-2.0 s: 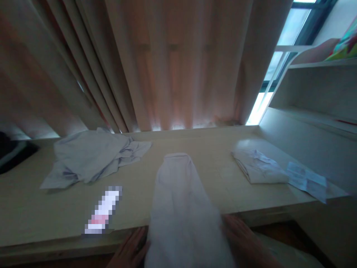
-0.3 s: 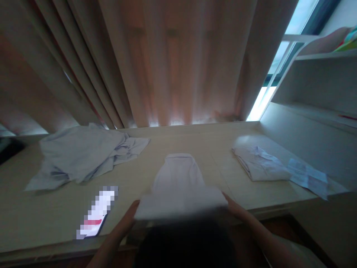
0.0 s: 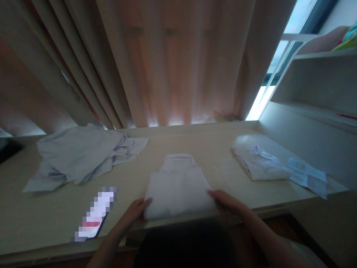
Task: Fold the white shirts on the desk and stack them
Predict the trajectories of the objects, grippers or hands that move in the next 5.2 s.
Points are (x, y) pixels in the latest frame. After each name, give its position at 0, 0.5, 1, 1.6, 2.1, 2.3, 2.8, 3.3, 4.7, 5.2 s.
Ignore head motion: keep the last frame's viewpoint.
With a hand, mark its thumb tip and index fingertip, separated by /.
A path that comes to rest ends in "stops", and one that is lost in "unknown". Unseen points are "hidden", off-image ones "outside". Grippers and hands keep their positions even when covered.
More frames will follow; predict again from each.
white collared shirt: (178, 191) (183, 193) (183, 193) (182, 193) (182, 193) (179, 199) (180, 201) (179, 204) (181, 205) (182, 200)
left hand: (152, 199)/(153, 205) (150, 205)/(153, 204) (105, 211)/(102, 200) (156, 198)/(158, 186) (172, 200)/(171, 187) (171, 208)/(169, 195) (176, 202)/(174, 190) (164, 193)/(163, 186) (145, 228)/(160, 212) (150, 222)/(152, 206)
right hand: (208, 192)/(216, 204) (216, 205)/(217, 210) (217, 200)/(215, 205) (210, 187)/(207, 182) (193, 196)/(191, 185) (193, 203)/(190, 191) (189, 201)/(189, 189) (193, 202)/(192, 190) (218, 214)/(207, 204) (217, 204)/(213, 195)

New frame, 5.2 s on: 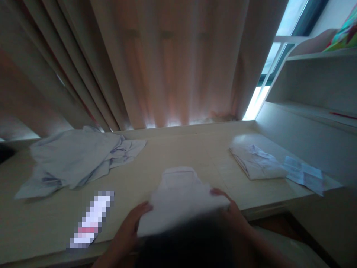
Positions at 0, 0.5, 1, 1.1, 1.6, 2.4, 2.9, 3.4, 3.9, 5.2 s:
white collared shirt: (181, 201) (176, 179) (177, 183) (177, 182) (182, 208) (183, 206) (181, 208) (181, 211) (182, 199) (184, 222)
left hand: (149, 225)/(151, 208) (155, 179)/(155, 179) (154, 195)/(153, 183) (156, 206)/(159, 192) (150, 237)/(157, 225) (161, 192)/(158, 183) (164, 203)/(167, 195) (168, 243)/(171, 216) (159, 200)/(163, 188) (149, 261)/(162, 243)
right hand: (216, 205)/(212, 196) (200, 171)/(201, 168) (204, 181)/(203, 171) (203, 193)/(199, 179) (221, 224)/(209, 215) (203, 184)/(202, 173) (198, 193)/(193, 187) (200, 206)/(193, 199) (190, 218)/(191, 220) (226, 239)/(213, 231)

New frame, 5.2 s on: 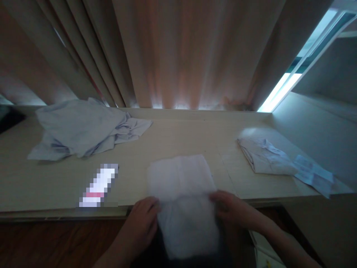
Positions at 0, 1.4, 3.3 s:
white collared shirt: (184, 203) (180, 171) (180, 166)
left hand: (149, 230)/(161, 217) (161, 154)/(167, 142) (156, 152)/(160, 153)
right hand: (224, 223)/(213, 214) (196, 149)/(191, 136) (196, 142)/(195, 143)

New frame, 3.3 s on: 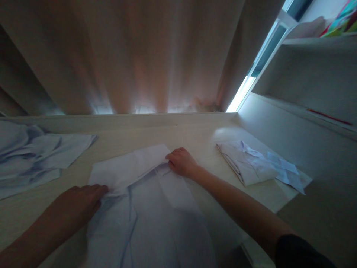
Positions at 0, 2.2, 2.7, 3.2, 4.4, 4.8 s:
white collared shirt: (151, 212) outside outside outside (146, 251) (148, 244)
right hand: (171, 162)/(170, 162) outside outside outside (198, 207)/(196, 214) (210, 239)/(207, 244)

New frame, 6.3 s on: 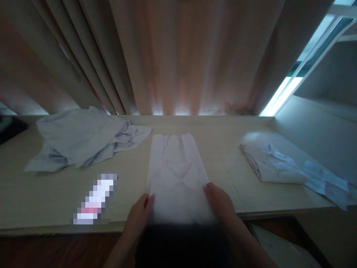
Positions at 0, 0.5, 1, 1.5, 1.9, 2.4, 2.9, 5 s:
white collared shirt: (178, 183) (179, 186) (178, 185) (181, 186) (176, 184) (176, 185) (176, 185) (179, 196)
left hand: (153, 199)/(153, 205) (152, 201)/(152, 192) (171, 204)/(168, 187) (162, 180)/(161, 175) (166, 192)/(164, 182) (172, 191)/(169, 179) (152, 212)/(151, 197) (161, 179)/(161, 181)
right hand: (206, 188)/(207, 193) (211, 191)/(209, 189) (192, 197)/(188, 183) (197, 174)/(198, 177) (192, 170)/(194, 169) (184, 184)/(184, 172) (205, 203)/(203, 189) unknown

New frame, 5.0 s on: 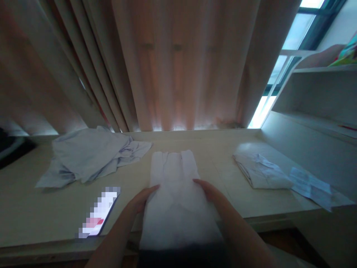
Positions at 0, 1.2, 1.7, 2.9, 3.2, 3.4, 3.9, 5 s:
white collared shirt: (177, 203) (175, 207) (174, 215) (182, 206) (182, 207) (182, 206) (182, 210) (183, 207)
left hand: (162, 187)/(162, 189) (152, 205)/(153, 188) (144, 215)/(152, 209) (160, 194)/(154, 203) (160, 194)/(157, 202) (155, 197)/(152, 206) (154, 220)/(155, 222) (154, 213)/(152, 210)

